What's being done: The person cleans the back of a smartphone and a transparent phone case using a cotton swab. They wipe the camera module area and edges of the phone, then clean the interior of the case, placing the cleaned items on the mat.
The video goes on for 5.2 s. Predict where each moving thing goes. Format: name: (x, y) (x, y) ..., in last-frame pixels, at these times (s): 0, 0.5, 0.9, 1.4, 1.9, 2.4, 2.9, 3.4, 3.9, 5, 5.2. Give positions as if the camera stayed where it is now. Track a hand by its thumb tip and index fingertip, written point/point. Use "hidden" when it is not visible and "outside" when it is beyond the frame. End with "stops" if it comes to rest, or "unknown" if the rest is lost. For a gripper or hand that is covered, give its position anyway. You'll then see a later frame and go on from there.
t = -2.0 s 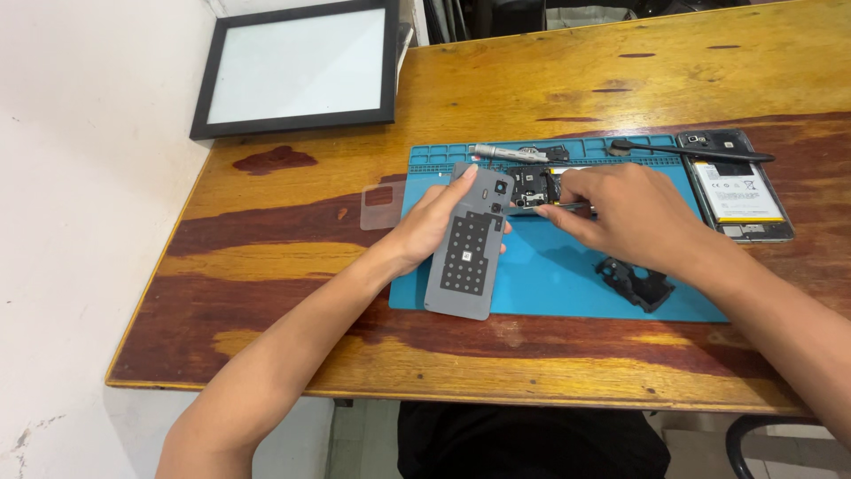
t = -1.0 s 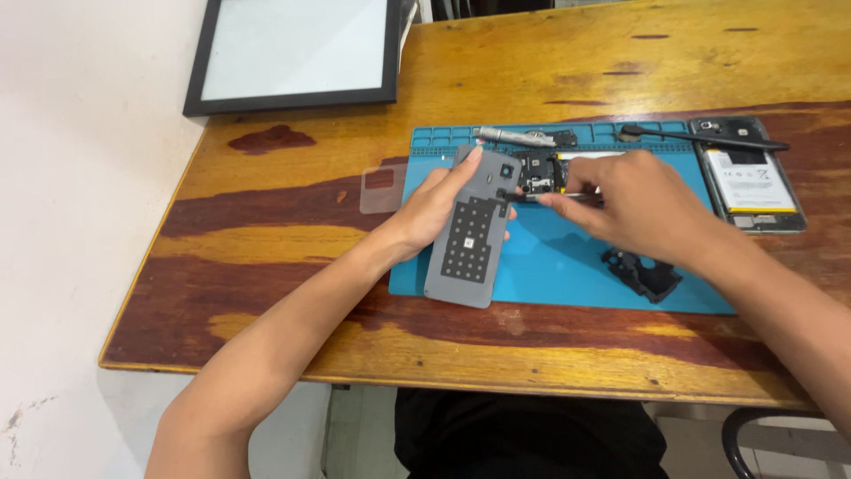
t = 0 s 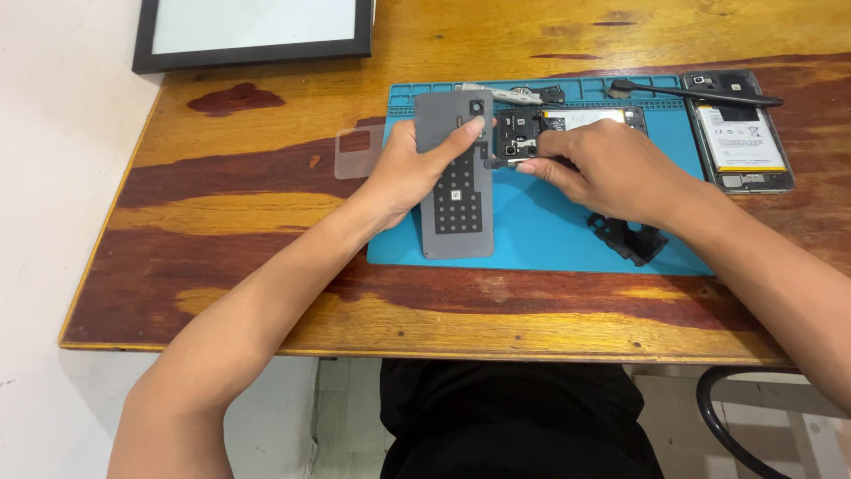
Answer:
thin metal pry tool: (548, 161) (542, 170) (545, 162) (536, 161) (554, 160) (554, 163) (556, 165) (556, 168) (557, 168) (519, 190) (517, 177)
left hand: (478, 127)/(491, 127) (481, 136)/(481, 129) (479, 137)/(482, 127) (479, 139)/(481, 129) (479, 134)/(481, 123) (489, 141)/(488, 133) (486, 136)/(485, 131) (487, 136)/(485, 131) (485, 129)/(488, 130) (496, 145)/(494, 146) (496, 147)/(495, 150)
right hand: (521, 172)/(549, 169) (521, 182)/(549, 185) (520, 180)/(547, 182) (517, 179)/(546, 183) (524, 182)/(554, 184) (527, 173)/(562, 181) (524, 180)/(559, 184) (524, 184)/(556, 185) (524, 182)/(556, 192) (524, 187)/(595, 216) (524, 182)/(597, 211)

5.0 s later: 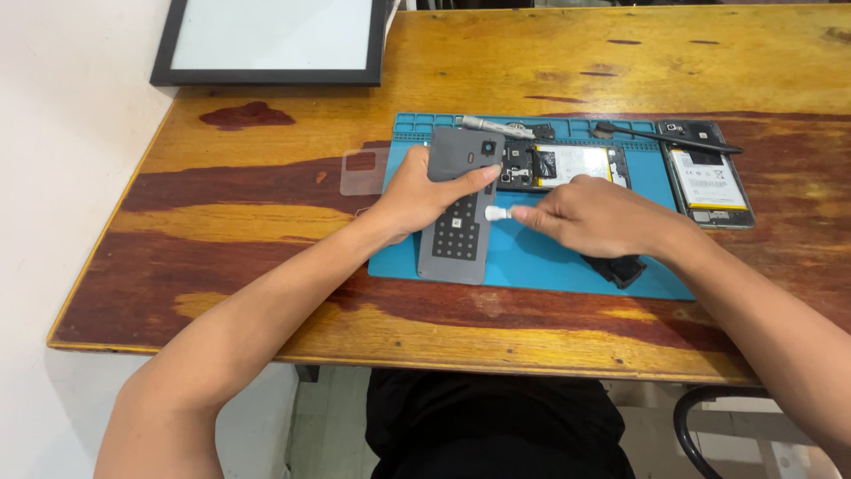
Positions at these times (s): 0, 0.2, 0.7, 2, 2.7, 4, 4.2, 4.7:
left hand: (493, 172)/(490, 173) (494, 173)/(491, 177) (497, 178)/(487, 178) (496, 179)/(488, 182) (491, 174)/(486, 175) (481, 157)/(478, 161) stops
right hand: (516, 212)/(578, 242) (516, 207)/(581, 237) (516, 208)/(582, 237) (518, 205)/(583, 237) (513, 210)/(572, 238) (511, 235)/(534, 239) stops

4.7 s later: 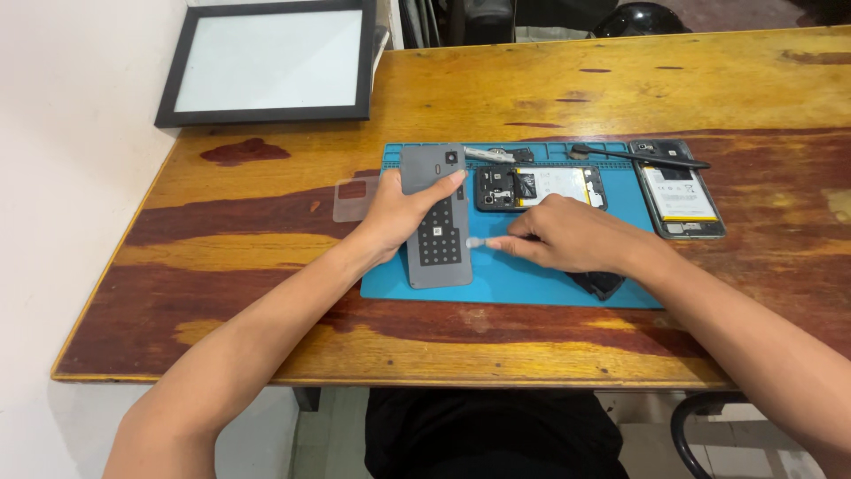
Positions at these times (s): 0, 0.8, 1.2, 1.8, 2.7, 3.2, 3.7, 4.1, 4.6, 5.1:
gray and black phone back cover: (436, 217) (438, 218) (437, 217) (443, 218) (443, 257) (441, 260) stops
thin metal pry tool: (487, 242) (490, 246) (487, 239) (522, 199) (538, 141) (536, 144) (535, 143) (533, 146) (532, 167) (577, 165)
left hand: (459, 177)/(459, 181) (461, 178)/(458, 181) (461, 178)/(458, 184) (454, 175)/(458, 186) (478, 254)/(477, 231) (479, 262)/(473, 233) (477, 261)/(471, 233) (477, 261)/(472, 229) (476, 261)/(470, 228) (477, 273)/(490, 227)
right hand: (493, 249)/(518, 254) (496, 252)/(523, 258) (493, 251)/(526, 259) (511, 208)/(523, 216) (549, 175)/(521, 117) (533, 166)/(518, 126) (533, 167)/(517, 128) (522, 180)/(511, 135) (514, 195)/(515, 163) (556, 186)/(552, 175)

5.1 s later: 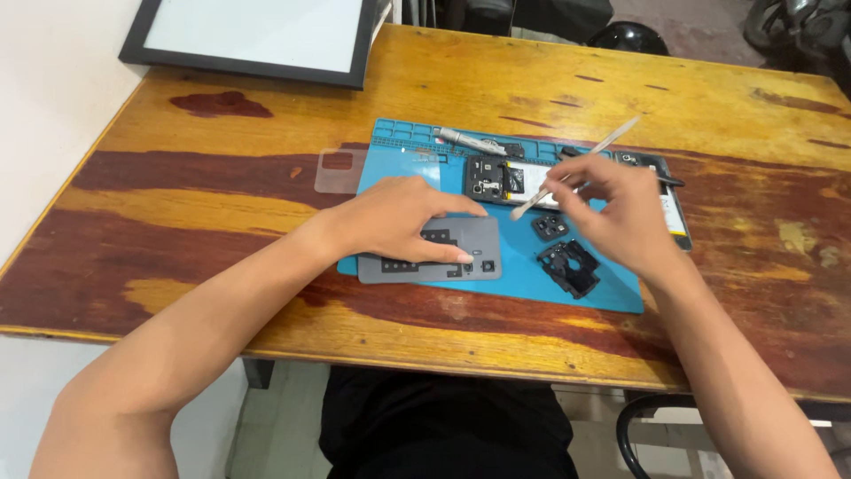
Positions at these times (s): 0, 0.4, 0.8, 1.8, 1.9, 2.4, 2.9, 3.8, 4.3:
gray and black phone back cover: (431, 251) (448, 259) (446, 261) (444, 257) (445, 258) (445, 256) (442, 259) (468, 262) (450, 285)
thin metal pry tool: (576, 166) (538, 190) (536, 188) (528, 196) (533, 192) (535, 191) (568, 168) (553, 173) (539, 182)
left hand: (465, 261)/(482, 217) (476, 282)/(487, 241) (472, 307)/(484, 246) (471, 303)/(484, 245) (471, 304)/(484, 245) (472, 305)/(485, 245) (427, 299)/(456, 202) (465, 301)/(473, 228) (420, 321)/(480, 265)
right hand: (552, 184)/(550, 172) (534, 204)/(566, 120) (529, 202)/(524, 184) (524, 206)/(524, 198) (525, 202)/(527, 194) (526, 204)/(526, 194) (557, 178)/(561, 167) (545, 180)/(543, 175) (534, 183)/(529, 179)

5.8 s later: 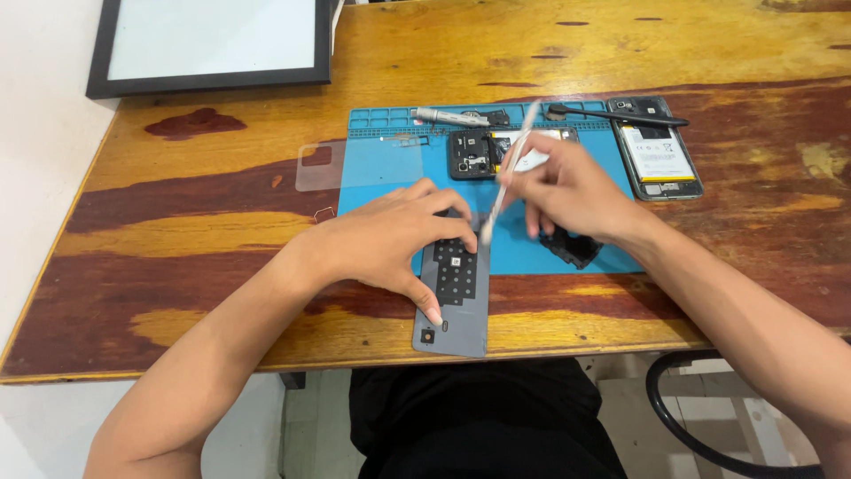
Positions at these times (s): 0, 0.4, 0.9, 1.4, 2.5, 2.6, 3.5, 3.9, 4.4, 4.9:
gray and black phone back cover: (453, 283) (452, 266) (429, 282) (448, 183) (654, 100) stops
thin metal pry tool: (509, 172) (652, 67) (659, 67) hidden (617, 112) (619, 113) (569, 163) (530, 215) (541, 190) (539, 182)
transparent phone cover: (358, 164) (358, 164) (358, 164) (358, 164) (469, 171) (484, 193) (455, 232) (463, 237) (461, 245) (466, 268)
left hand: (432, 326)/(471, 249) (437, 293)/(441, 225) (418, 299)/(425, 232) (423, 189)/(408, 163) (423, 183)/(457, 174) (431, 203)/(483, 203) (421, 264)/(401, 206) (421, 266)/(383, 219) (418, 267)/(410, 198) (443, 321)/(452, 243)
right hand: (504, 177)/(503, 175) (643, 60)/(631, 80) (637, 75)/(642, 81) (500, 200)/(498, 186) (606, 122)/(593, 132) (608, 115)/(591, 130) (540, 172)/(541, 192) (534, 206)/(521, 194) (550, 197)/(540, 183) (555, 187)/(548, 178)

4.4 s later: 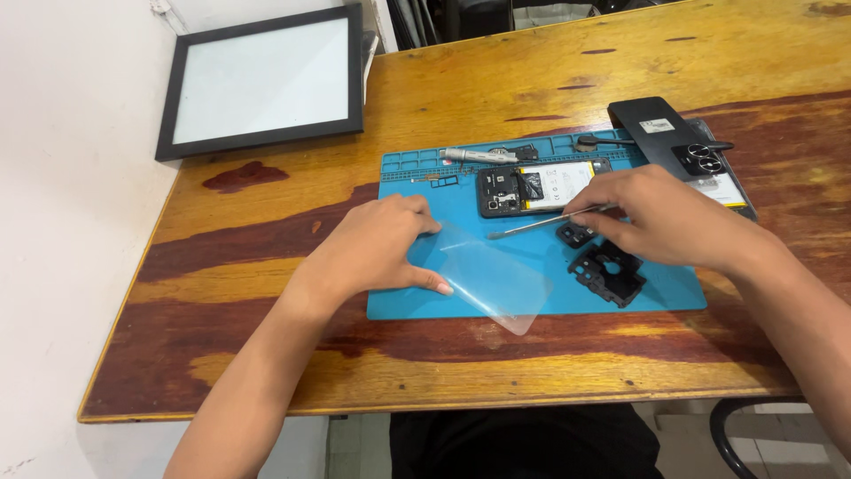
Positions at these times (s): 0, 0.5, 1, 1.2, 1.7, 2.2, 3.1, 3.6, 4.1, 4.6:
thin metal pry tool: (565, 217) (562, 209) (569, 183) (572, 179) (566, 154) (537, 241) (501, 269) (514, 259) (502, 262) (579, 155)
transparent phone cover: (483, 278) (486, 304) (488, 305) (502, 272) (452, 249) (455, 248) (459, 248) (458, 246) (456, 248) (465, 227)
left hand: (443, 299)/(433, 231) (469, 355)/(476, 274) (470, 333)/(469, 287) (486, 299)/(479, 279) (450, 231)/(437, 233) (460, 232)/(435, 231) (463, 231)/(438, 234) (459, 231)/(436, 232) (437, 192)/(440, 233) (447, 251)/(433, 224)
right hand: (574, 224)/(564, 210) (579, 214)/(571, 204) (591, 187)/(575, 176) (588, 182)/(574, 172) (588, 170)/(584, 162) (550, 237)/(542, 235) (512, 273)/(522, 272) (517, 265)/(532, 266) (512, 268)/(529, 263) (601, 156)/(597, 166)

